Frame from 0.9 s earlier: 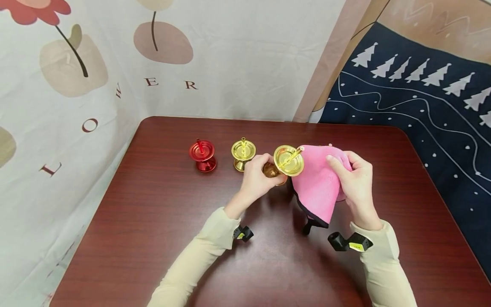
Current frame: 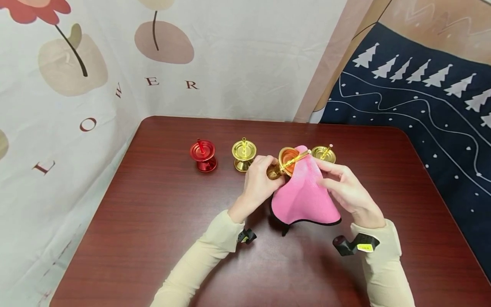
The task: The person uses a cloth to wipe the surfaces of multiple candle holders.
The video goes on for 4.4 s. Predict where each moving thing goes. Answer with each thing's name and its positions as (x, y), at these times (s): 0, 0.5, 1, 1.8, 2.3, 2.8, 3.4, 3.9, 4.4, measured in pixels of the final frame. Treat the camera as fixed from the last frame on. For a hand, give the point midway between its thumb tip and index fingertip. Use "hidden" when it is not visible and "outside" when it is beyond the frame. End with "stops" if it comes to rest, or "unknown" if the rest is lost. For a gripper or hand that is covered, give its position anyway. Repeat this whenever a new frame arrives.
pink cloth with black trim: (305, 193) (310, 187) (309, 193) (295, 185) (294, 189) (308, 177) (301, 188) (312, 178) (316, 178)
gold spiked candle holder: (285, 165) (288, 165) (287, 164) (292, 159) (292, 160) (290, 160) (290, 163) (276, 154) (281, 158)
left hand: (275, 173) (276, 172) (278, 171) (276, 166) (278, 165) (274, 166) (279, 166) (266, 160) (270, 163)
right hand: (303, 171) (311, 158) (304, 163) (309, 156) (306, 160) (328, 146) (307, 155) (323, 148) (323, 144)

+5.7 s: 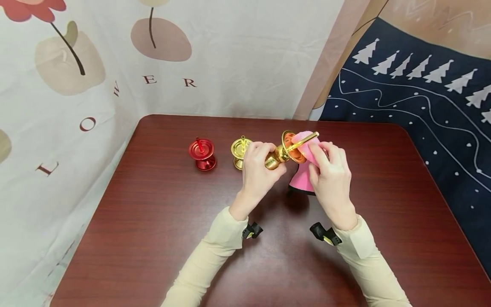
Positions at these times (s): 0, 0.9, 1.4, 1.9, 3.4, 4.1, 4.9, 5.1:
pink cloth with black trim: (307, 165) (296, 184) (314, 162) (311, 152) (299, 181) (298, 186) (294, 183) (295, 181)
gold spiked candle holder: (284, 153) (281, 154) (286, 162) (290, 167) (275, 149) (293, 153) (297, 143) (292, 138)
left hand: (272, 158) (269, 157) (278, 167) (281, 173) (267, 155) (281, 167) (278, 153) (274, 150)
right hand: (307, 151) (295, 164) (308, 159) (307, 152) (305, 161) (299, 162) stops

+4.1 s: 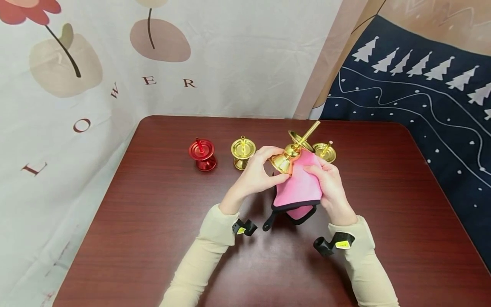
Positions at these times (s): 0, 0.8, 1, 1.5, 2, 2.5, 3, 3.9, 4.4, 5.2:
pink cloth with black trim: (298, 185) (294, 183) (295, 181) (299, 161) (292, 180) (295, 177) (296, 179) (289, 182) (290, 181) (294, 179)
gold spiked candle holder: (292, 152) (297, 143) (291, 137) (290, 138) (291, 139) (293, 142) (286, 136) (288, 139) (287, 139) (287, 144)
left hand: (280, 166) (278, 152) (274, 149) (270, 152) (270, 151) (271, 153) (268, 148) (268, 152) (267, 153) (275, 157)
right hand: (298, 161) (295, 161) (297, 162) (287, 159) (297, 161) (293, 151) (298, 156) (295, 161) (290, 157) (297, 155)

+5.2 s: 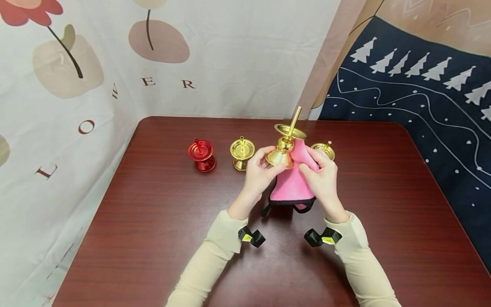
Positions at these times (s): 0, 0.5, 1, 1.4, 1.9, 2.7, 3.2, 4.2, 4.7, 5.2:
pink cloth with black trim: (293, 180) (294, 180) (300, 178) (314, 177) (328, 185) (335, 192) (333, 192) (333, 192) (329, 189) (327, 188)
left hand: (274, 157) (277, 156) (279, 155) (278, 148) (277, 146) (279, 153) (280, 156) (278, 156) (268, 163) (249, 168)
right hand: (296, 155) (296, 157) (304, 157) (320, 158) (337, 166) (345, 176) (342, 175) (340, 174) (337, 171) (336, 171)

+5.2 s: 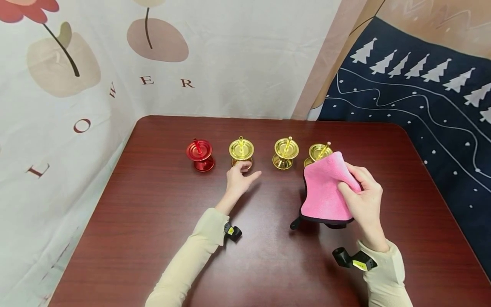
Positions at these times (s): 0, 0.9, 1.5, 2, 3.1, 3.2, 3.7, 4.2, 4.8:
pink cloth with black trim: (327, 189) (326, 190) (325, 190) (325, 190) (304, 182) (301, 181) (297, 176) stops
gold spiked candle holder: (241, 153) (241, 153) (241, 153) (241, 153) (254, 156) (257, 157) (271, 164) (272, 161) (276, 165)
left hand: (248, 168) (233, 158) (234, 160) (236, 160) (245, 164) (247, 165) (260, 168) (264, 165) (271, 166)
right hand: (336, 172) (334, 173) (333, 173) (333, 173) (311, 165) (307, 164) (298, 155) (294, 159) (293, 162)

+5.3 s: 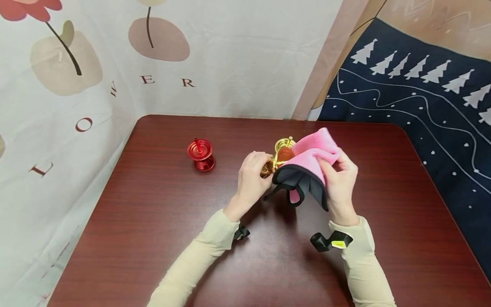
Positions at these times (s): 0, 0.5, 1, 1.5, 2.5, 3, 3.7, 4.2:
pink cloth with black trim: (307, 165) (294, 171) (295, 171) (296, 173) (302, 166) (301, 164) (295, 165) (300, 151)
gold spiked candle holder: (277, 162) (277, 159) (277, 159) (272, 155) (271, 153) (273, 155) (271, 156) (281, 171)
left hand: (268, 165) (267, 162) (267, 162) (264, 159) (262, 156) (263, 157) (262, 159) (273, 178)
right hand: (312, 150) (291, 160) (295, 157) (297, 160) (306, 157) (295, 165) (288, 163) (297, 159)

